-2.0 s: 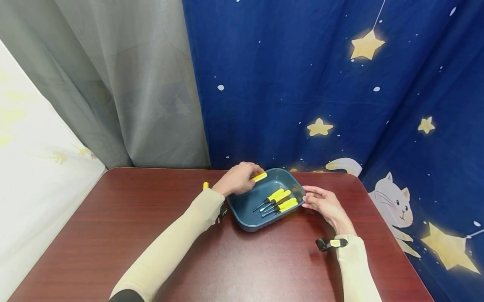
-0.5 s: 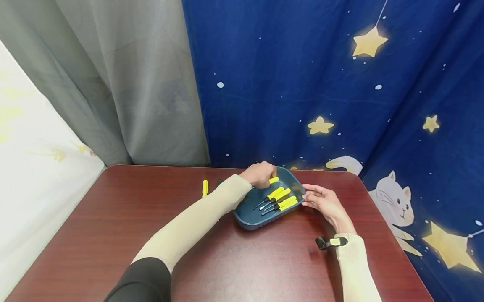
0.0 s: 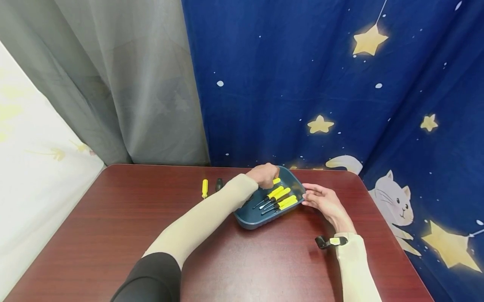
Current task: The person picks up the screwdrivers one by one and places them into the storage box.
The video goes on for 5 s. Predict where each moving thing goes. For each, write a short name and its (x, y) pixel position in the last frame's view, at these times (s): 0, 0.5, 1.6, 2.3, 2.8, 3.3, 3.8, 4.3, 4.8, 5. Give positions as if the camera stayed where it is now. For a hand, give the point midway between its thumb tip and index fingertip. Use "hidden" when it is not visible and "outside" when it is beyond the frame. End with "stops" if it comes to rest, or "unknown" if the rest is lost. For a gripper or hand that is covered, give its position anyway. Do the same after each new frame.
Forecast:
yellow screwdriver with black collar: (275, 181) (277, 184) (278, 185) (277, 184) (266, 191) stops
left hand: (269, 183) (269, 186) (270, 188) (271, 186) (278, 182) (277, 176) (267, 165) (253, 160) (236, 157) (230, 159)

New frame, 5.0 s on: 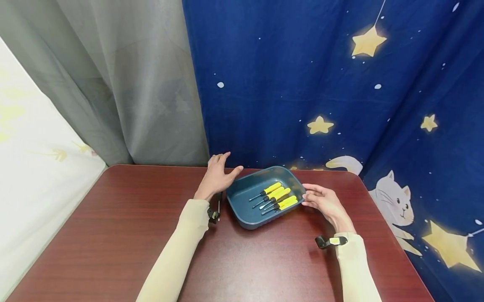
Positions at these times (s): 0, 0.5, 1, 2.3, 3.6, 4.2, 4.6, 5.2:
yellow screwdriver with silver shaft: (205, 191) (205, 191) (205, 191) (205, 197) (209, 187) (217, 181) (227, 183) (238, 177)
left hand: (230, 160) (215, 166) (206, 176) (201, 185) (209, 174) (220, 171) (227, 171) (240, 169)

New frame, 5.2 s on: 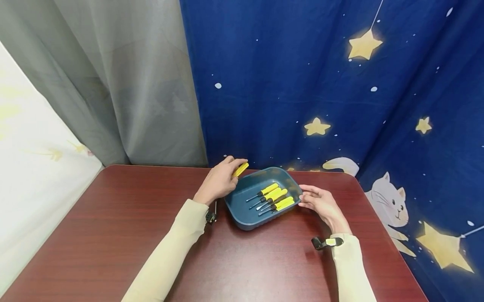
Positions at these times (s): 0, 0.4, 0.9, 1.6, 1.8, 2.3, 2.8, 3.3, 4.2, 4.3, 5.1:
yellow screwdriver with silver shaft: (235, 175) (243, 175) (251, 173) (260, 174) (262, 174) (266, 176) (273, 178) hidden hidden hidden (260, 187)
left hand: (237, 170) (245, 171) (254, 170) (263, 172) (263, 173) (265, 175) (269, 181) (270, 186) (269, 188) (269, 188) (270, 182)

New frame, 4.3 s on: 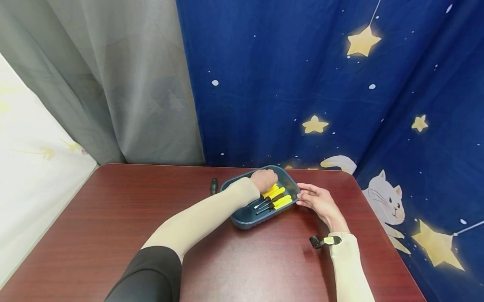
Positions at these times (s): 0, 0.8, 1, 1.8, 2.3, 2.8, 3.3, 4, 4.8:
black-handled screwdriver: (214, 190) (214, 190) (214, 190) (214, 190) (214, 190) (214, 190) (214, 190) (207, 199) (205, 201)
left hand: (266, 186) (268, 181) (268, 178) (245, 167) (229, 169) (216, 176) (207, 190) (207, 198) (207, 198)

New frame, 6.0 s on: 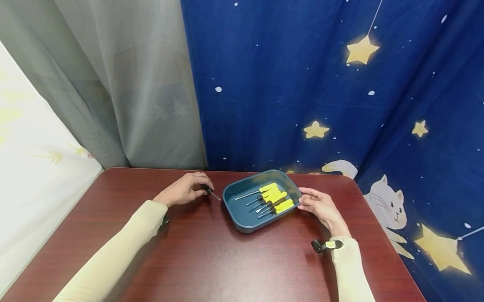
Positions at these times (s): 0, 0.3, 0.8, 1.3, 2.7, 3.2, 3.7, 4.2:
black-handled screwdriver: (209, 190) (210, 187) (215, 179) (220, 174) (242, 174) (247, 177) (254, 182) (258, 189)
left hand: (205, 192) (206, 190) (208, 183) (213, 178) (235, 179) (240, 180) (245, 186) (250, 192)

